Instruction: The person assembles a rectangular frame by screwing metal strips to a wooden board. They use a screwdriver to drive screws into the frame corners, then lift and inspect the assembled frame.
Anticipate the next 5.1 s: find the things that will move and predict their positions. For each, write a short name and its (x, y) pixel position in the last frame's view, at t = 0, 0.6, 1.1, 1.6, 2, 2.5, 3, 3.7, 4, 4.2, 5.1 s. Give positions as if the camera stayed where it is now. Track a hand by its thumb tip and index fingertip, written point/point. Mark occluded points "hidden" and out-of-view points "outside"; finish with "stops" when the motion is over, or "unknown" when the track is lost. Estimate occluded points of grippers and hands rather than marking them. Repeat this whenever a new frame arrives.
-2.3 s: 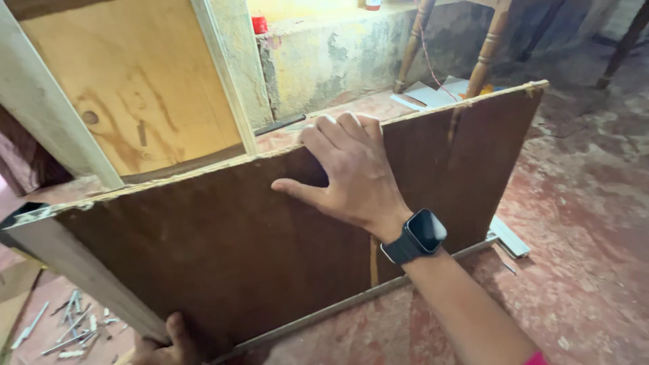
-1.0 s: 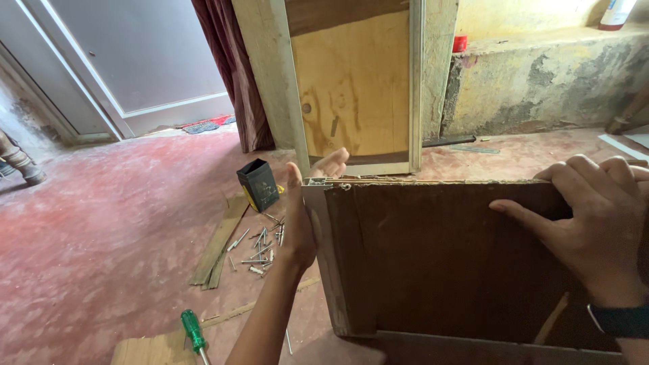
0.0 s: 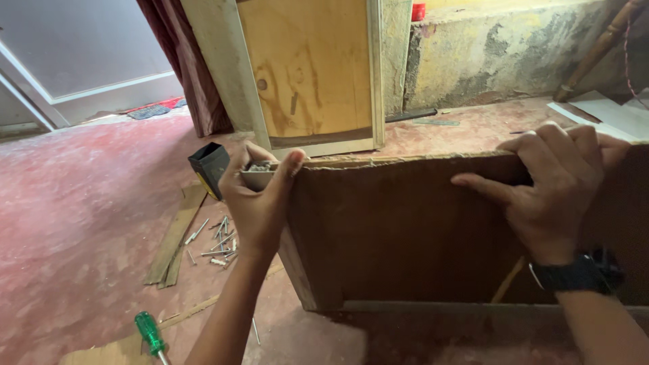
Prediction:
dark brown wooden board with metal edging: (482, 233) (475, 218) (484, 213) (491, 215) (482, 214) (475, 216) (484, 226) (486, 202) (500, 188) (499, 180) (507, 135)
left hand: (294, 153)/(272, 176) (283, 136)/(261, 165) (249, 101)/(277, 124) (415, 165)/(408, 109) (405, 161)/(404, 126) (399, 160)/(395, 128) (416, 153)/(390, 131) (485, 169)/(480, 113) (489, 171)/(487, 126) (483, 167)/(478, 137) (489, 128)/(502, 116)
right hand: (458, 181)/(512, 164) (423, 160)/(468, 132) (426, 164)/(468, 141) (426, 159)/(465, 135) (431, 125)/(457, 116) (587, 30)/(607, 24) (559, 142)/(576, 95) (527, 145)/(538, 109) (532, 157)/(535, 111) (527, 158)/(527, 125) (534, 165)/(516, 145)

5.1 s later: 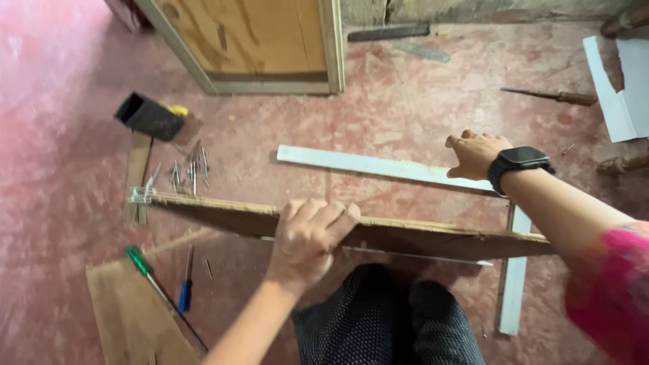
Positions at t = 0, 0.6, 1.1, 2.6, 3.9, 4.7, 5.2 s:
dark brown wooden board with metal edging: (350, 233) (314, 204) (320, 221) (330, 217) (325, 227) (329, 232) (327, 253)
L-shaped metal frame piece: (416, 172) (400, 158) (393, 151) (447, 196) (406, 200) (425, 195) (426, 197)
left hand: (341, 218)/(357, 208) (345, 217)/(351, 206) (336, 221)/(347, 207) (313, 186)/(315, 149) (326, 203)/(311, 156) (310, 187)/(313, 173) (307, 204)/(303, 192)
right hand: (449, 179)/(448, 147) (408, 186)/(405, 153) (410, 171)/(400, 142) (429, 195)/(420, 167) (395, 208)/(355, 155) (400, 209)/(383, 149) (404, 211)/(385, 149)

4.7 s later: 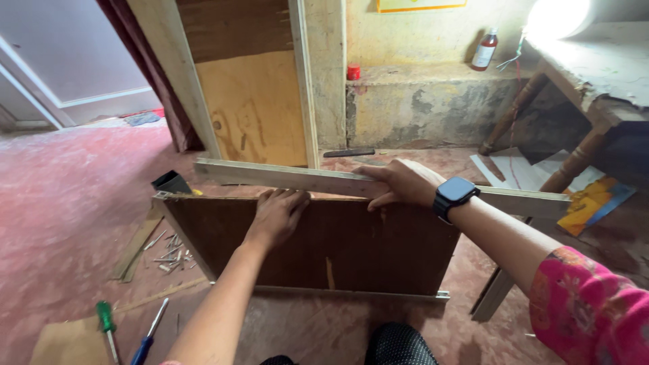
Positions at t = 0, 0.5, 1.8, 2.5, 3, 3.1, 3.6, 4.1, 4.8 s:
L-shaped metal frame piece: (380, 188) (381, 189) (352, 190) (347, 190) (344, 193) (336, 193) (333, 191) (331, 190) (321, 192)
left hand: (304, 202)/(306, 196) (302, 204)/(299, 200) (173, 210)/(166, 195) (176, 212)/(166, 197) (171, 214)/(150, 189) (173, 211)/(154, 191) (175, 211)/(153, 194) (175, 212)/(155, 196) (169, 212)/(153, 196)
right hand: (367, 210)/(353, 170) (370, 211)/(354, 172) (378, 206)/(360, 173) (366, 193)/(350, 174) (354, 202)/(336, 175) (339, 202)/(321, 175) (340, 205)/(325, 173) (334, 204)/(323, 174) (318, 205)/(302, 174)

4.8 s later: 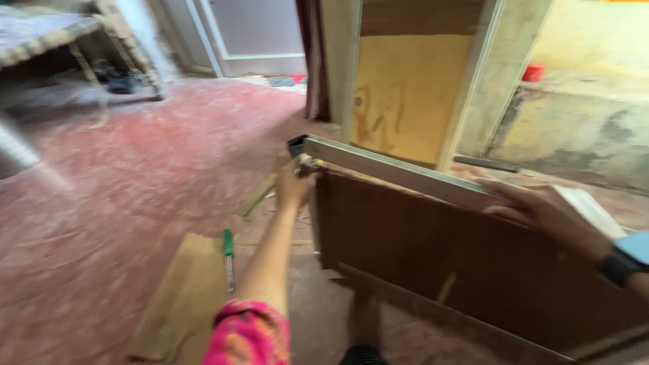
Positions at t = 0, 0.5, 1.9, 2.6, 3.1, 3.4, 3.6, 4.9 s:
L-shaped metal frame piece: (487, 200) (499, 203) (486, 199) (479, 196) (484, 196) stops

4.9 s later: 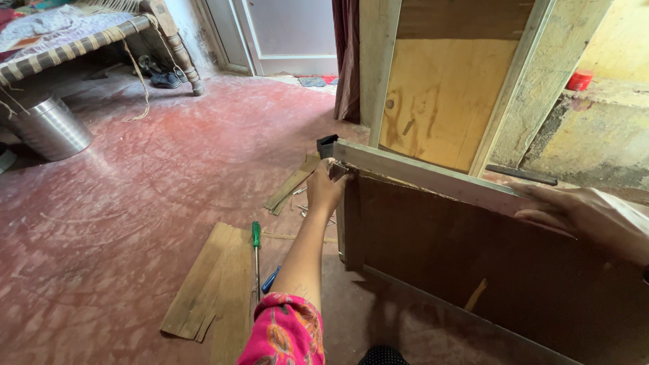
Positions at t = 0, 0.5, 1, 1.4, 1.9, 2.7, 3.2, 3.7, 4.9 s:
L-shaped metal frame piece: (522, 204) (522, 205) (523, 204) (522, 204) (522, 204) (522, 205) (525, 207) (515, 208) (510, 212)
left hand: (351, 176)/(334, 162) (351, 176)/(332, 161) (350, 176)/(335, 163) (350, 175)/(333, 161) (350, 177)/(334, 163) (350, 176)/(334, 163) (349, 177)/(333, 161) (349, 177)/(331, 159) (393, 185)/(417, 172)
right hand: (521, 222)/(512, 184) (524, 224)/(513, 186) (522, 223)/(516, 188) (524, 225)/(514, 188) (524, 223)/(513, 184) (523, 222)/(514, 183) (524, 217)/(512, 183) (521, 230)/(520, 188) (513, 232)/(510, 191)

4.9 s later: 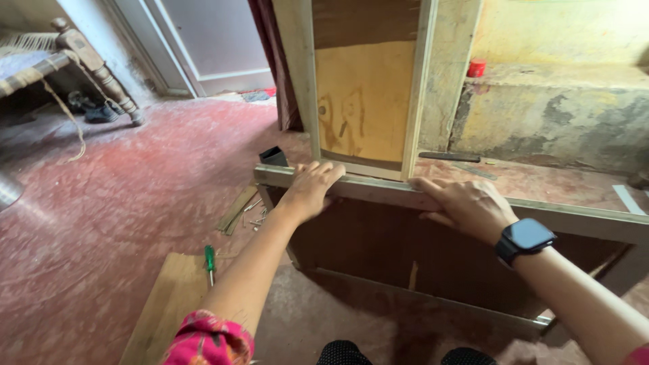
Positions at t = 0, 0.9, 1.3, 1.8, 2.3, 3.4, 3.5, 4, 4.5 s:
dark brown wooden board with metal edging: (411, 248) (419, 242) (418, 239) (420, 238) (430, 239) (412, 239) (410, 240) (415, 237) (418, 237)
L-shaped metal frame piece: (421, 197) (445, 198) (439, 195) (439, 195) (446, 194) (430, 189) (428, 190) (432, 189) (436, 190)
left hand: (320, 190)/(339, 174) (346, 205)/(343, 173) (418, 204)/(416, 177) (403, 190)/(415, 176) (390, 181)/(409, 172) (398, 195)/(400, 175) (404, 199)/(402, 174) (405, 198)/(401, 175) (394, 188)/(403, 172)
right hand: (424, 214)/(416, 178) (451, 215)/(468, 191) (449, 213)/(465, 189) (511, 213)/(550, 161) (621, 238)/(619, 200) (578, 272)/(587, 242) (581, 272)/(586, 242) (585, 267)/(587, 242) (540, 327)/(546, 307)

